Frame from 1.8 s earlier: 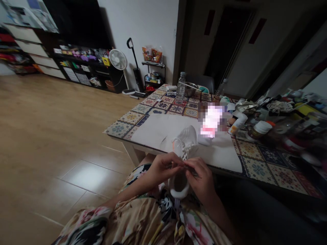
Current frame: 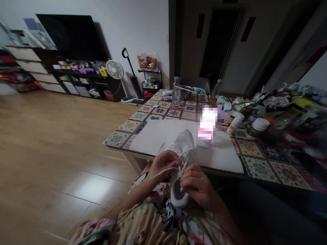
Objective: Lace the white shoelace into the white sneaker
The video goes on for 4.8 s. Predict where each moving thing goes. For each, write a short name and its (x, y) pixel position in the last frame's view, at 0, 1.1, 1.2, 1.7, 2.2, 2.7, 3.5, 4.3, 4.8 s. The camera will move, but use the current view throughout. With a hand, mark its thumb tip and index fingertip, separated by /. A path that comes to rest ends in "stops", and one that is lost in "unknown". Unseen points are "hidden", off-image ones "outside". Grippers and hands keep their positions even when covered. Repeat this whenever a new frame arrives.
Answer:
white shoelace: (181, 168) (184, 178) (184, 178) (182, 176) (182, 173) (185, 176) (188, 175) (186, 176) (184, 171)
left hand: (182, 163)/(176, 161) (182, 177)/(179, 163) (182, 177)/(181, 171) (181, 185)/(178, 187) (133, 187)/(138, 187) (188, 183)/(182, 182) (187, 188)/(185, 191) (187, 179)/(183, 180) (159, 145)/(155, 148)
right hand: (180, 187)/(181, 194) (196, 213)/(196, 223) (200, 217)/(197, 222) (185, 181)/(181, 182) (231, 174)/(226, 180) (185, 186)/(182, 183) (195, 175)/(194, 181) (188, 184)/(183, 184) (225, 167)/(223, 172)

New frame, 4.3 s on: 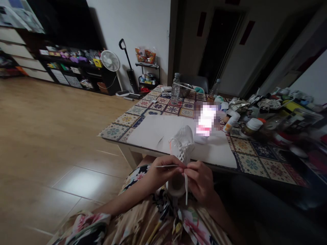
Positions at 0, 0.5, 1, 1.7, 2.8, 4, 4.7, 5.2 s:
white shoelace: (184, 169) (182, 164) (182, 164) (182, 161) (183, 161) (183, 159) (181, 163) (182, 167)
left hand: (186, 171)/(181, 173) (158, 140)/(154, 142) (172, 165)/(170, 166) (174, 167)/(172, 170) (184, 170)/(181, 170) (184, 167)/(181, 164) (175, 153)/(172, 150) (178, 171)/(177, 169)
right hand: (187, 176)/(182, 176) (222, 161)/(219, 167) (191, 168)/(194, 174) (195, 175)/(193, 177) (187, 166)/(185, 167) (185, 170)/(180, 169) (182, 177)/(181, 172) (198, 211)/(197, 217)

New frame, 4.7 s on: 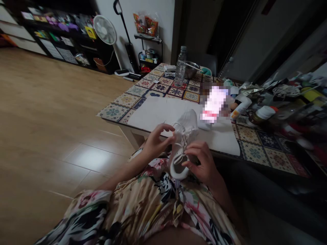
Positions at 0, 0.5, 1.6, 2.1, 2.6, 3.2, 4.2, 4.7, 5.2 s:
white shoelace: (183, 148) (185, 152) (185, 149) (184, 159) (184, 157) (185, 153) (187, 144) (184, 148) (184, 149)
left hand: (177, 137)/(174, 134) (180, 155)/(179, 153) (154, 154)/(157, 155) (187, 165)/(182, 166) (186, 162)/(180, 163) (184, 157)/(181, 160) (162, 122)/(157, 129) (171, 139)/(167, 138) (173, 149)/(170, 152)
right hand: (184, 161)/(183, 156) (201, 196)/(198, 199) (236, 159)/(229, 160) (186, 165)/(183, 164) (185, 167)/(184, 167) (191, 160)/(185, 161) (229, 144)/(220, 153) (200, 153)/(203, 157) (195, 155)/(193, 158)

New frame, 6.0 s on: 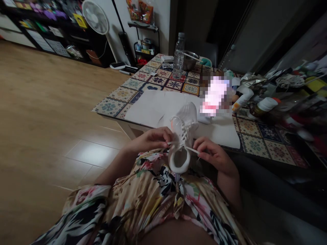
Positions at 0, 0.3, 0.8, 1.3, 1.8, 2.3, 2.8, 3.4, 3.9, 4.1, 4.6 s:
white shoelace: (183, 144) (184, 140) (184, 141) (185, 140) (184, 138) (183, 139) (181, 141) (181, 145) (182, 145) (181, 144) (182, 151)
left hand: (171, 148)/(167, 149) (177, 146)/(175, 148) (184, 150)/(184, 143) (186, 149)/(180, 150) (184, 147)/(182, 145) (185, 145)/(181, 146) (179, 133)/(174, 138) (179, 148)/(177, 142) (182, 152)/(180, 152) (181, 153)/(181, 153) (161, 153)/(158, 159)
right hand: (199, 155)/(198, 158) (193, 150)/(190, 151) (186, 146)/(185, 147) (189, 144)/(187, 145) (185, 147)/(183, 147) (184, 149)/(182, 147) (182, 158)/(183, 161) (184, 150)/(185, 153) (188, 156)/(185, 154) (183, 153)/(180, 151) (209, 173)/(204, 175)

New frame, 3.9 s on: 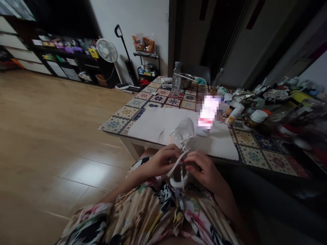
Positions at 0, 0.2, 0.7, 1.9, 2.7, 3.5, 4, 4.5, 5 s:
left hand: (182, 165)/(180, 165) (181, 166)/(181, 166) (162, 166)/(159, 172) (187, 174)/(186, 174) (155, 134)/(151, 136) (173, 159)/(169, 163) (176, 165)/(175, 167) (156, 172)/(154, 173) (158, 159)/(165, 155)
right hand: (188, 168)/(185, 166) (183, 166)/(180, 164) (207, 183)/(203, 186) (191, 171)/(188, 170) (224, 153)/(220, 159) (192, 163)/(193, 166) (195, 164)/(193, 164) (186, 163)/(186, 164) (186, 162)/(186, 164)

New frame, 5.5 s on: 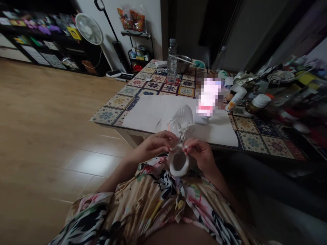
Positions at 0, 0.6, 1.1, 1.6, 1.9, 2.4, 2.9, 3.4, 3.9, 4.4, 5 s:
white shoelace: (181, 142) (182, 144) (180, 147) (181, 145) (181, 142) (183, 139) (182, 141) (182, 141) (181, 142) (182, 143) (178, 147)
left hand: (170, 149)/(170, 153) (181, 154)/(179, 155) (184, 153)/(181, 146) (183, 153)/(181, 147) (184, 151)/(179, 149) (184, 151)/(180, 150) (181, 149)/(180, 149) (178, 147)/(180, 148) (183, 148)/(178, 147) (183, 149)/(177, 147) (182, 137)/(176, 132)
right hand: (188, 150)/(187, 152) (185, 148)/(186, 148) (182, 150)/(181, 151) (182, 151)/(180, 151) (184, 149)/(182, 151) (185, 146)/(184, 145) (184, 146)/(182, 148) (185, 146)/(181, 148) (183, 149)/(178, 150) (181, 151)/(179, 154) (177, 159)/(179, 164)

